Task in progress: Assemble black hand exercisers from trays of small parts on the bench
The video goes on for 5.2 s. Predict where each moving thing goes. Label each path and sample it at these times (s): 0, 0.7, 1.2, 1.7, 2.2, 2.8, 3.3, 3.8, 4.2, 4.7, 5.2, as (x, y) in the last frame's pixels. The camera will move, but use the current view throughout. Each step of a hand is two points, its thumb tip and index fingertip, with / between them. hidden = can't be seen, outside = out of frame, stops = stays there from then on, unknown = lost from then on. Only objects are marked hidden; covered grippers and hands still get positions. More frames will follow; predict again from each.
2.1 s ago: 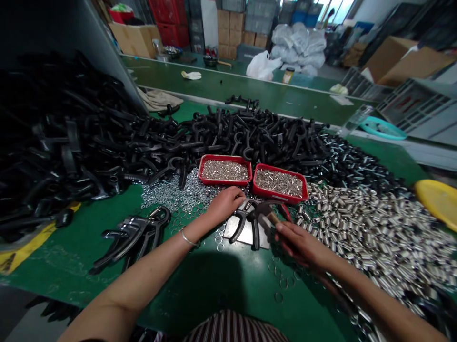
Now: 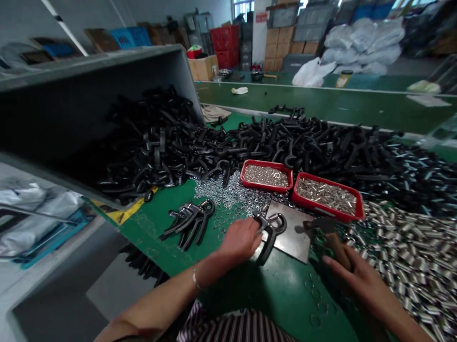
wooden-handled claw hammer: (341, 255) (331, 267) (329, 272) (338, 283) stops
black hand exerciser: (268, 234) (212, 228) stops
steel coil spring: hidden hidden hidden hidden (394, 240) (353, 227) (351, 224) (385, 230) (371, 226) (339, 224) (318, 224)
left hand: (260, 234)/(256, 231) (190, 179)/(187, 183) (226, 192)/(225, 193) unknown
right hand: (328, 260)/(328, 253) (333, 283)/(331, 265) (337, 288)/(326, 277) (370, 244)/(372, 245) (395, 240)/(393, 237) (370, 224)/(367, 221) (384, 228)/(370, 222) (382, 227)/(383, 228) (372, 224)/(371, 222) (354, 223)/(350, 220) (329, 224)/(325, 221)

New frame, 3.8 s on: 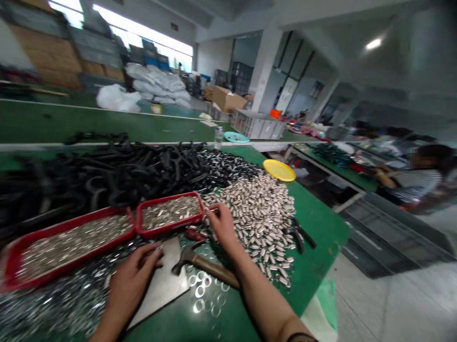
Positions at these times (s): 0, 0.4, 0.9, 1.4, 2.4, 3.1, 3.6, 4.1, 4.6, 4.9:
steel coil spring: (209, 213) (201, 217) (177, 236) (161, 253) (161, 255) (153, 263) (162, 257) (163, 257) (168, 253) (165, 255)
left hand: (156, 255)/(155, 248) (154, 252)/(158, 247) (151, 251)/(155, 247) (157, 254)/(163, 248) outside (147, 262)/(148, 262) unknown
right hand: (206, 213)/(209, 212) (199, 216)/(201, 213) (184, 228)/(183, 227) (167, 246)/(168, 243) (162, 258)/(159, 247) (157, 259)/(159, 251) (157, 258)/(160, 249) (156, 260)/(160, 251) (166, 251)/(166, 248) (160, 255)/(163, 249)

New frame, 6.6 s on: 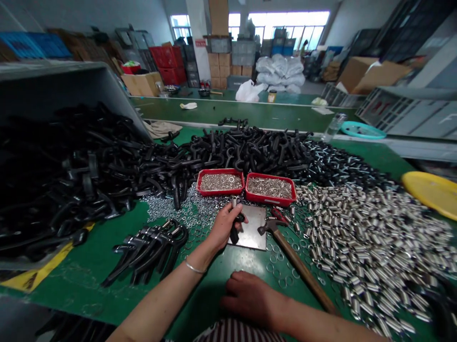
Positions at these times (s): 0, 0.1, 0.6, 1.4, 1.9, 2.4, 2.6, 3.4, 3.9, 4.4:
black exerciser handle with side arm: (236, 227) (237, 226) (248, 222) (249, 224) (249, 228) (252, 224) (246, 227) (249, 232) (244, 230) (244, 238)
steel coil spring: (234, 203) (235, 203) (241, 206) (244, 204) (241, 206) (245, 201) (243, 203) (249, 205) (241, 214) (242, 220)
adjusting screw with black knob: hidden hidden hidden hidden (310, 173) (269, 218) (264, 223) (255, 223) hidden hidden
left hand: (242, 206)/(240, 212) (241, 206)/(241, 212) (248, 205)/(250, 207) (249, 203)/(251, 208) (248, 204)/(248, 211) (254, 201)/(255, 207) (253, 205)/(254, 213) (252, 208)/(248, 214) (247, 215)/(246, 219) (248, 223)/(248, 225)
right hand: (227, 308)/(231, 306) (223, 310)/(229, 307) (259, 211)/(257, 213) (265, 222)/(261, 209) (312, 179)/(308, 178) (275, 224)/(275, 218) (272, 229)/(268, 221) (258, 215)/(254, 226) (245, 229)/(246, 238) (251, 236)/(251, 249)

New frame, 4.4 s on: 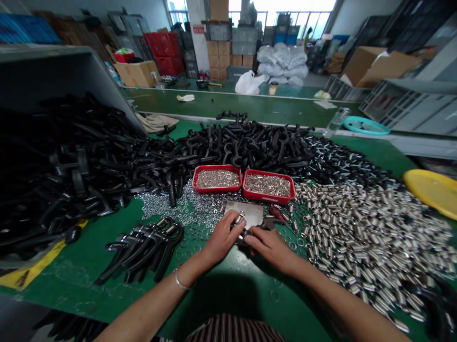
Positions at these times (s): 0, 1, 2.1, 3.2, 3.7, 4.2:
wooden-handled claw hammer: (294, 261) (287, 254) (282, 234) hidden (292, 246) (292, 246)
black exerciser handle with side arm: (240, 237) (236, 219) (239, 220) (245, 229) (253, 233) (261, 237)
steel coil spring: (239, 219) (250, 215) hidden (259, 208) hidden hidden
left hand: (245, 223)/(244, 225) (257, 184)/(257, 186) (245, 214)/(243, 214) (242, 198)/(245, 185) unknown
right hand: (247, 236)/(246, 250) (289, 264)/(288, 248) (277, 235)/(274, 232) (253, 207)/(247, 214) unknown

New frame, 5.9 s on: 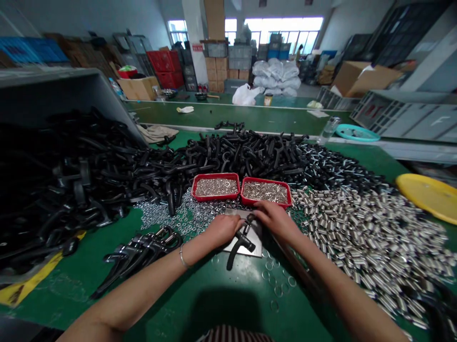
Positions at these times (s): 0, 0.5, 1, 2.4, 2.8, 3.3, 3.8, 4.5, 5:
wooden-handled claw hammer: (291, 257) (291, 257) (291, 257) (291, 257) (284, 239) (316, 250) (334, 255) stops
black exerciser handle with side arm: (239, 246) (236, 244) (236, 244) (236, 245) (242, 241) (237, 231) (244, 233) (233, 242) (232, 244)
black hooked exerciser handle: (248, 222) (226, 229) (226, 229) (240, 223) (241, 224) (244, 224) (235, 224) (247, 240) (246, 245)
red-handled screwdriver: (280, 224) (280, 224) (280, 224) (280, 224) (280, 224) (280, 224) (275, 220) (254, 214) (244, 213)
left hand: (244, 221)/(240, 224) (254, 187)/(254, 191) (236, 183)/(243, 184) (238, 227)/(237, 230) (243, 244)/(244, 233) (237, 236)/(240, 217) (237, 236)/(234, 220) (238, 239)/(236, 225) (238, 239)/(236, 224)

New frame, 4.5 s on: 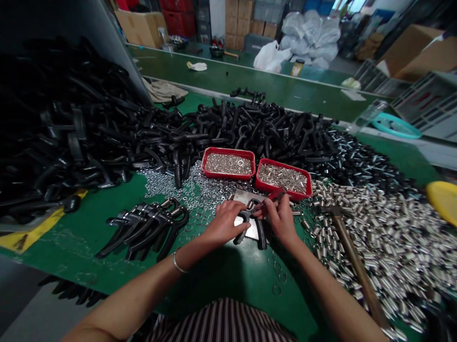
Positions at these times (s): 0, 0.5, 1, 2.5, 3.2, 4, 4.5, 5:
wooden-handled claw hammer: (355, 259) (355, 259) (355, 259) (355, 259) (355, 259) (359, 249) (303, 242) (287, 238)
red-handled screwdriver: (270, 201) (260, 199) (291, 209) (306, 217) stops
left hand: (248, 224)/(248, 209) (249, 224)/(248, 209) (248, 214)/(247, 203) (236, 178)/(236, 175) (249, 212)/(247, 213) (234, 178)/(236, 178) (222, 159)/(225, 158) (238, 187)/(238, 189)
right hand: (267, 199)/(272, 200) (254, 204)/(257, 200) (294, 214)/(296, 209) (260, 212)/(262, 214) (254, 217)/(252, 216) (346, 234)/(350, 236) (292, 239)/(286, 236) (276, 229)/(279, 236)

